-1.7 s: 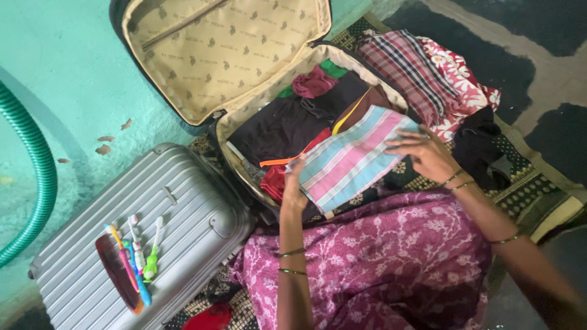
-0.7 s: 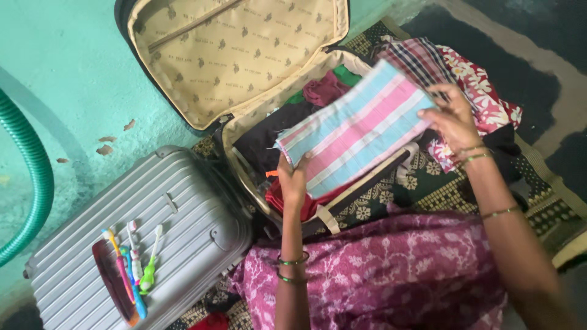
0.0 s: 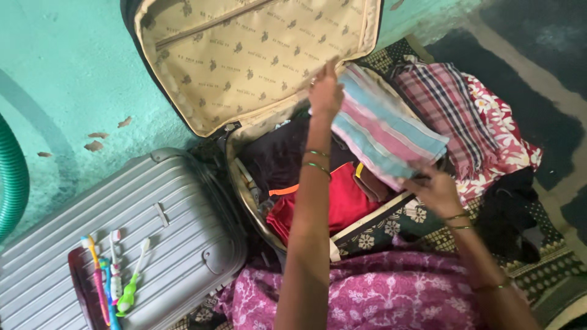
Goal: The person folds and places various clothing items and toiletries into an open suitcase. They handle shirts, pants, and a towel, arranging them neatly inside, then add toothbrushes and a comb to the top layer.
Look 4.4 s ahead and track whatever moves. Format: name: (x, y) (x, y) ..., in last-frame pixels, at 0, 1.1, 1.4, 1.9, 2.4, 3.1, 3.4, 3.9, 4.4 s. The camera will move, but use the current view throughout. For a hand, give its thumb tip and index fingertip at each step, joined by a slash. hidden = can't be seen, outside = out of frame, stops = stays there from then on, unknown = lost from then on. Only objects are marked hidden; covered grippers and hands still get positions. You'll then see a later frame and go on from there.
blue and pink striped towel: (385, 126) (377, 129) (377, 127) (373, 123) (373, 130) (381, 132) stops
left hand: (339, 88)/(333, 64) (356, 118)/(342, 105) (364, 121)/(348, 105) (382, 176)/(382, 135) (331, 178)/(298, 151) (333, 181)/(299, 155) (334, 182)/(301, 154) (333, 182)/(301, 154) (322, 222)/(295, 185)
right hand: (405, 175)/(412, 156) (374, 185)/(402, 142) (377, 183)/(403, 141) (399, 184)/(412, 150) (401, 152)/(395, 128) (325, 124)/(329, 108) (348, 113)/(359, 94) (354, 152)/(376, 119) (358, 177)/(386, 136)

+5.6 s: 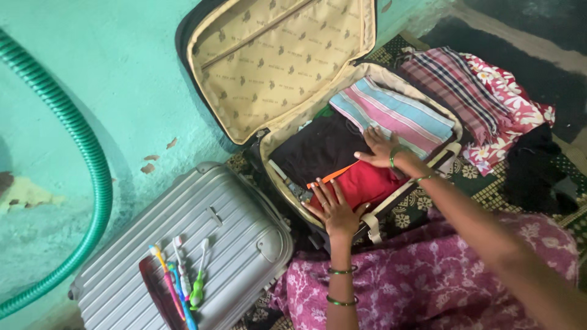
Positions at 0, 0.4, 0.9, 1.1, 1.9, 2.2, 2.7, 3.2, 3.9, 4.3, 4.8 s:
left hand: (368, 205)/(330, 181) (371, 203)/(332, 180) (370, 203)/(330, 179) (369, 203)/(329, 180) (358, 196)/(327, 176) (350, 192)/(327, 176) (427, 161)/(411, 146) (426, 161)/(411, 156) (342, 195)/(320, 183) (342, 194)/(320, 181) (338, 195)/(317, 186)
right hand: (357, 153)/(366, 131) (334, 132)/(340, 110) (350, 105)/(361, 90) (353, 112)/(364, 94) (386, 157)/(397, 124) (395, 165)/(408, 140) (481, 102)/(479, 95) (457, 125)/(457, 117) (428, 154)/(428, 149) (346, 175)/(343, 166) (222, 246)/(208, 252)

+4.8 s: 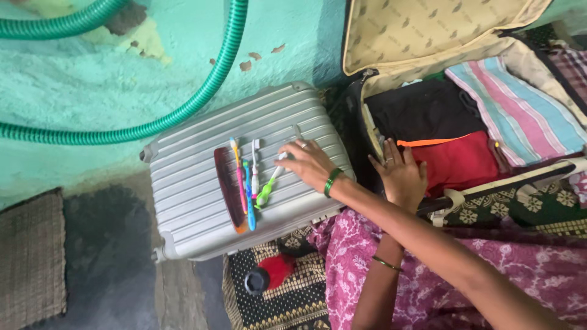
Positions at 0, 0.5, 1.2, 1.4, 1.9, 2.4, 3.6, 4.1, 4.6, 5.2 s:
green and white toothbrush: (271, 181) (385, 154) (508, 189) (507, 185) (486, 154) (528, 5) outside outside hidden hidden
left hand: (421, 163)/(401, 146) (427, 167)/(414, 146) (480, 196)/(479, 185) (483, 196)/(481, 183) (440, 165)/(434, 150) (445, 167)/(417, 134) (442, 169)/(416, 135) (444, 169)/(417, 134) (442, 165)/(415, 133) (428, 168)/(418, 148)
right hand: (292, 163)/(277, 163) (408, 155)/(408, 149) (550, 189)/(575, 176) (532, 184)/(548, 163) (509, 151)/(525, 144) (552, 12)/(567, 13) outside outside outside (466, 156)/(467, 148)

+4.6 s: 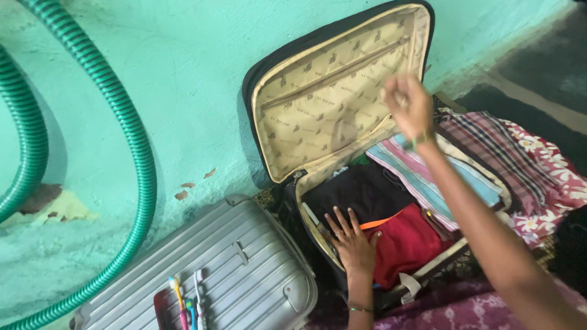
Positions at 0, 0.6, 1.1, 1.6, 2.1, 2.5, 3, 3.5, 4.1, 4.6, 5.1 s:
white and pink toothbrush: (200, 303) (200, 303) (200, 303) (207, 299) (213, 285) (302, 247) (404, 216) (401, 230) (390, 227) (388, 222) (390, 201)
left hand: (380, 232)/(347, 209) (370, 238)/(355, 222) (371, 246)/(350, 224) (373, 240)/(353, 223) (373, 242)/(352, 225) (371, 247)/(355, 225) (370, 240)/(364, 228) (384, 243)/(382, 231) (377, 237)/(372, 228) (370, 232)/(372, 229) (375, 235)/(357, 220)
right hand: (386, 96)/(389, 91) (397, 218)/(395, 211) (311, 236)/(308, 232) (210, 306)/(206, 301) (216, 302)/(221, 285) (313, 251)/(304, 235) (404, 224)/(402, 214) (410, 221)/(410, 207) (412, 218)/(410, 208) (414, 217)/(412, 200) (420, 204)/(420, 199)

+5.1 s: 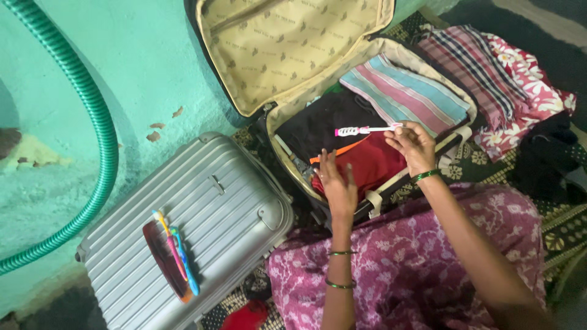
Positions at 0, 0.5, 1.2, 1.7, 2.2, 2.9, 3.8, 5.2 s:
white and pink toothbrush: (367, 130) (357, 28) outside hidden hidden hidden hidden hidden
blue toothbrush: (184, 262) (184, 262) (184, 262) (184, 262) (184, 262) (184, 262) (193, 247) (365, 152)
left hand: (349, 164)/(332, 151) (370, 173)/(338, 153) (372, 174)/(340, 153) (371, 171)/(339, 151) (367, 167)/(340, 147) (330, 171)/(313, 158) (331, 171)/(314, 160) (357, 172)/(355, 162)
right hand: (398, 131)/(398, 126) (389, 34)/(394, 30) outside outside (358, 136)/(355, 131) (336, 149)/(336, 144) (187, 255)/(185, 240) (376, 155)/(375, 147)

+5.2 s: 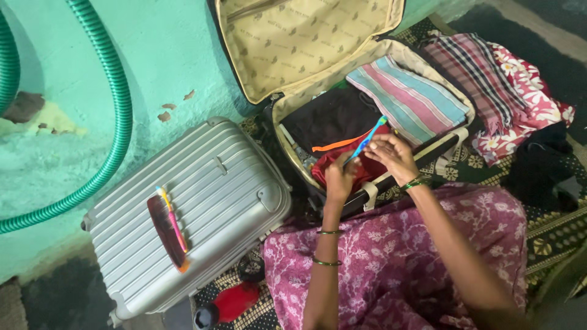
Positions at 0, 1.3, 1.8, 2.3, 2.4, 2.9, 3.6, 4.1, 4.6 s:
blue toothbrush: (365, 142) (387, 56) outside hidden hidden hidden hidden hidden hidden
pink and yellow toothbrush: (172, 218) (172, 218) (172, 218) (172, 218) (172, 218) (172, 218) (168, 223) (215, 179) (228, 159)
brown comb: (165, 233) (165, 233) (165, 233) (165, 233) (165, 233) (165, 233) (166, 236) (213, 186) (232, 173)
left hand: (357, 160)/(355, 151) (369, 162)/(345, 144) (368, 153)/(343, 140) (366, 153)/(338, 136) (366, 154)/(338, 136) (354, 146)/(342, 132) (198, 202)/(170, 197) (220, 184)/(202, 175) (235, 163)/(227, 160)
right hand: (376, 146)/(375, 139) (414, 48)/(427, 48) outside outside outside (370, 157)/(365, 143) (362, 156)/(360, 148) (365, 156)/(364, 149) (365, 157)/(364, 151)

